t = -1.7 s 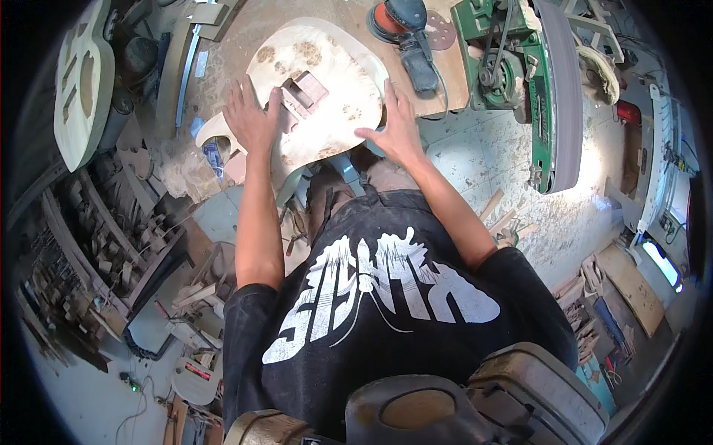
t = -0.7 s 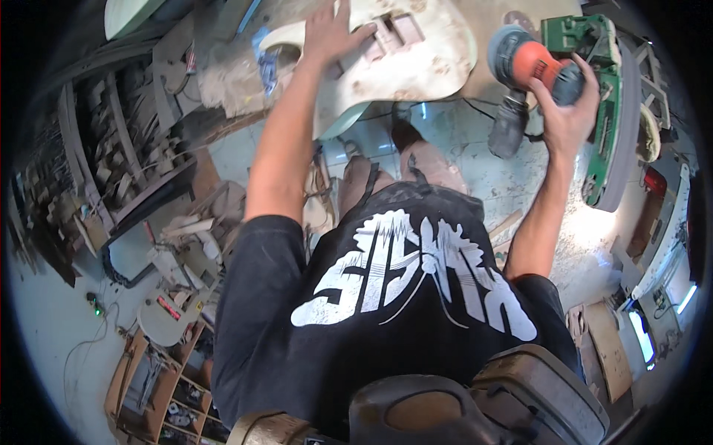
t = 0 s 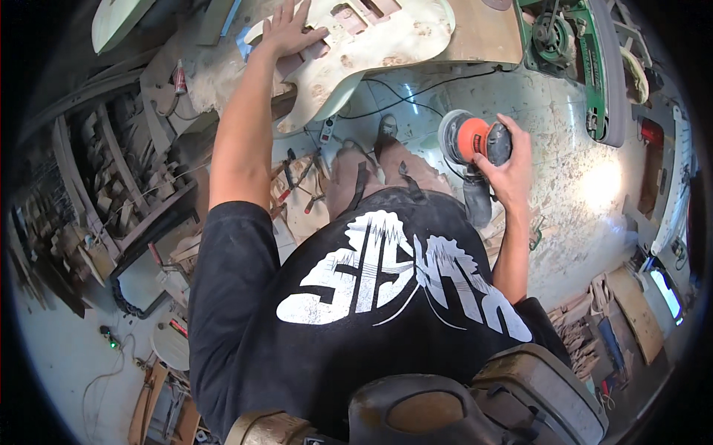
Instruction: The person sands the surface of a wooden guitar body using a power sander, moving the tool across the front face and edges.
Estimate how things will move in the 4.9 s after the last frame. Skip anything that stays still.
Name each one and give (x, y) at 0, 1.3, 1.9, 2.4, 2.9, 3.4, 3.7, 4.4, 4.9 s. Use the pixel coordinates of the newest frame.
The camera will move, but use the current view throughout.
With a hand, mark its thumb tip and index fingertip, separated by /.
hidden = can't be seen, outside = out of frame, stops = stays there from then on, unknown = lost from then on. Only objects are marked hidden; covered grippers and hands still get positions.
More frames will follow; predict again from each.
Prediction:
orange and black orbital sander: (477, 144) (474, 122) (469, 94) (455, 74) (452, 73) (448, 65) (456, 68) (436, 65) (431, 62)
right hand: (483, 155)/(503, 115) (475, 137)/(495, 95) (476, 105)/(493, 65) (460, 88)/(463, 45) (456, 82)/(461, 43) (456, 74)/(461, 36) (459, 75)/(464, 37) (446, 75)/(447, 33) (440, 77)/(437, 33)

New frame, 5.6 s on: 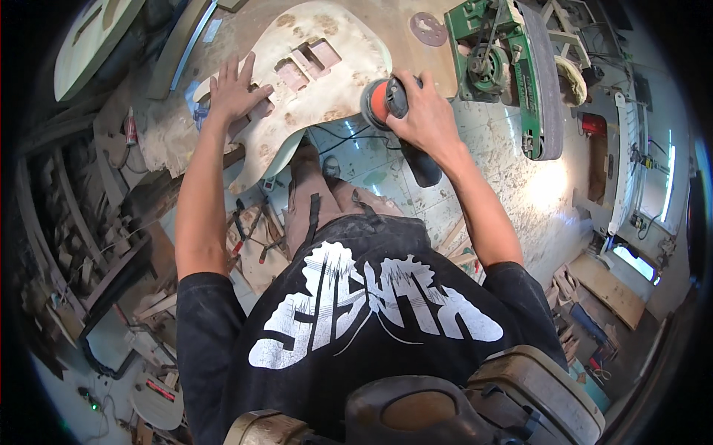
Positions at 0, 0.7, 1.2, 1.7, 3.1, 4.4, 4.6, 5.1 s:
orange and black orbital sander: (389, 103) (381, 102) (391, 114) (406, 82) (379, 54) (375, 22) (384, 20) (445, 89)
right hand: (394, 119)/(394, 79) (389, 115)/(387, 74) (396, 121)/(397, 80) (409, 87)/(415, 50) (380, 53)/(379, 15) (378, 22)/outside (388, 22)/outside (448, 97)/(472, 59)

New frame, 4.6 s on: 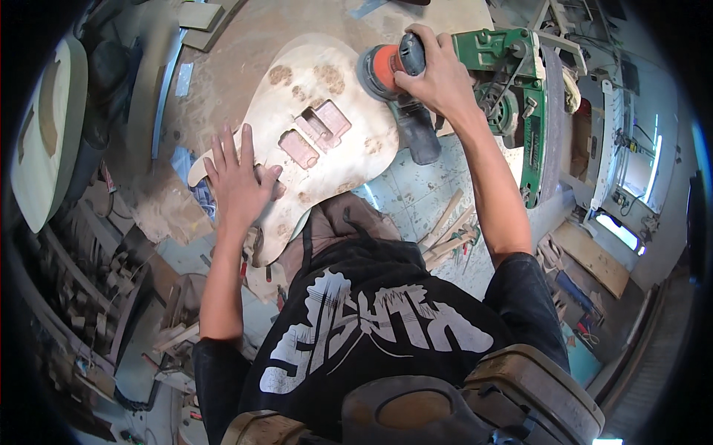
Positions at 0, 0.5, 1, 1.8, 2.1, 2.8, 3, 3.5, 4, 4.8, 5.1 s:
pale burl-top wooden guitar body: (306, 145) (306, 140) (293, 137) (276, 140) (280, 142) (291, 136) (292, 135) (293, 138) (297, 141) (306, 144) (307, 145)
orange and black orbital sander: (397, 70) (456, 147) (468, 193) (462, 197) (458, 196) (456, 197) (459, 196) (457, 199) (441, 150) (392, 85) (359, 54)
left hand: (276, 168)/(244, 127) (335, 121)/(324, 83) (368, 115)/(350, 75) (302, 60)/(271, 49) (306, 59)/(273, 48) (352, 76)/(335, 44) (350, 87)/(335, 57) (320, 56)/(311, 44) (320, 53)/(314, 45) (286, 48)/(286, 50) (275, 48)/(276, 51)
right hand: (402, 73)/(411, 30) (457, 155)/(486, 114) (466, 200)/(491, 168) (461, 207)/(484, 174) (456, 206)/(481, 172) (454, 208)/(481, 172) (458, 207)/(485, 172) (455, 211)/(483, 176) (444, 162)/(463, 118) (398, 90)/(404, 41) (369, 58)/(371, 11)

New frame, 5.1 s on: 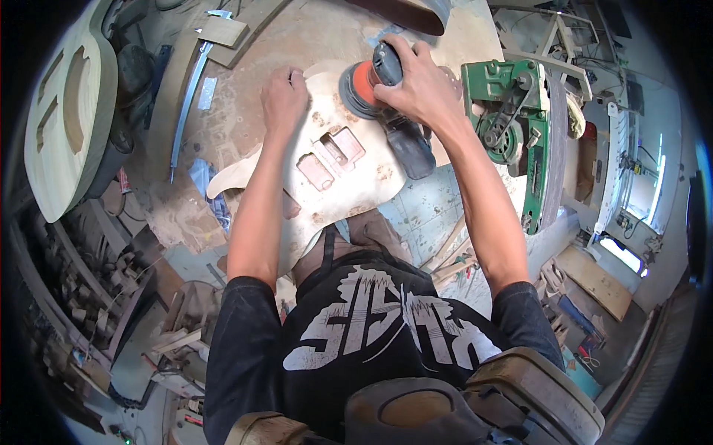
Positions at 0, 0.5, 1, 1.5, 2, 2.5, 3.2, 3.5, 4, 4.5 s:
orange and black orbital sander: (375, 85) (375, 81) (377, 69) (369, 59) (368, 59) (368, 62) (371, 66) (370, 76) (373, 79) (462, 119)
left hand: (296, 72)/(296, 73) (297, 72)/(298, 73) (294, 72)/(297, 73) (290, 72)/(293, 74) (288, 72)/(292, 74) (289, 71)/(292, 74) (288, 73)/(291, 74) (287, 72)/(290, 74) (288, 72)/(290, 73) (336, 92)/(314, 71)
right hand: (385, 89)/(388, 43) (384, 85)/(390, 39) (386, 75)/(382, 28) (374, 64)/(363, 17) (371, 62)/(359, 17) (372, 66)/(361, 25) (376, 73)/(363, 32) (376, 79)/(363, 39) (380, 85)/(365, 40) (463, 132)/(491, 91)

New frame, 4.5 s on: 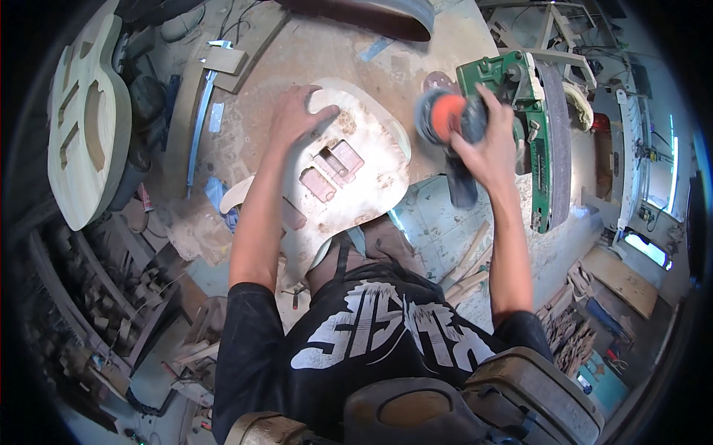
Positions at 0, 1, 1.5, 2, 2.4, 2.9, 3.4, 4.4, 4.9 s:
pale burl-top wooden guitar body: (323, 179) (306, 178) (305, 180) (307, 178) (308, 178) (312, 172) (317, 173) stops
orange and black orbital sander: (453, 120) (475, 227) (471, 224) (468, 224) (467, 226) (450, 203) (422, 181) (403, 156) (372, 97)
left hand: (335, 108)/(314, 90) (319, 100)/(306, 96) (319, 102)/(304, 94) (324, 103)/(305, 94) (328, 96)/(308, 96) (318, 82)/(303, 83) (316, 80)/(305, 86) (287, 84)/(289, 77) (253, 169)/(242, 162)
right hand: (456, 133)/(478, 88) (473, 241)/(499, 207) (469, 239)/(492, 203) (467, 239)/(490, 203) (466, 242)/(490, 206) (452, 219)/(465, 180) (431, 200)/(430, 156) (415, 168)/(407, 123) (378, 97)/(363, 54)

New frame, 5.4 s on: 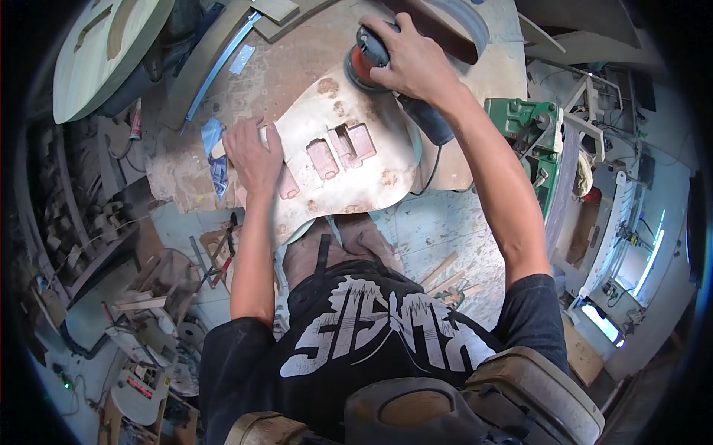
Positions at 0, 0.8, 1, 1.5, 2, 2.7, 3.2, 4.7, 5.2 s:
pale burl-top wooden guitar body: (328, 157) (327, 156) (327, 156) (327, 155) (323, 149) (310, 133) (333, 153) (336, 134) (335, 134)
orange and black orbital sander: (372, 63) (365, 69) (369, 62) (377, 67) (476, 155) (466, 248) (465, 261) (437, 215) (431, 198)
left hand: (270, 128)/(259, 119) (271, 128)/(259, 118) (272, 127)/(259, 118) (271, 127)/(258, 117) (310, 161)/(265, 146) (294, 145)/(248, 121) (323, 132)/(352, 84) (298, 118)/(273, 109) (294, 118)/(274, 109)
right hand: (376, 64)/(365, 19) (370, 74)/(354, 29) (374, 69)/(358, 24) (376, 73)/(371, 34) (474, 170)/(510, 134) (463, 258)/(495, 233) (461, 271)/(488, 245) (438, 227)/(445, 192) (433, 207)/(440, 168)

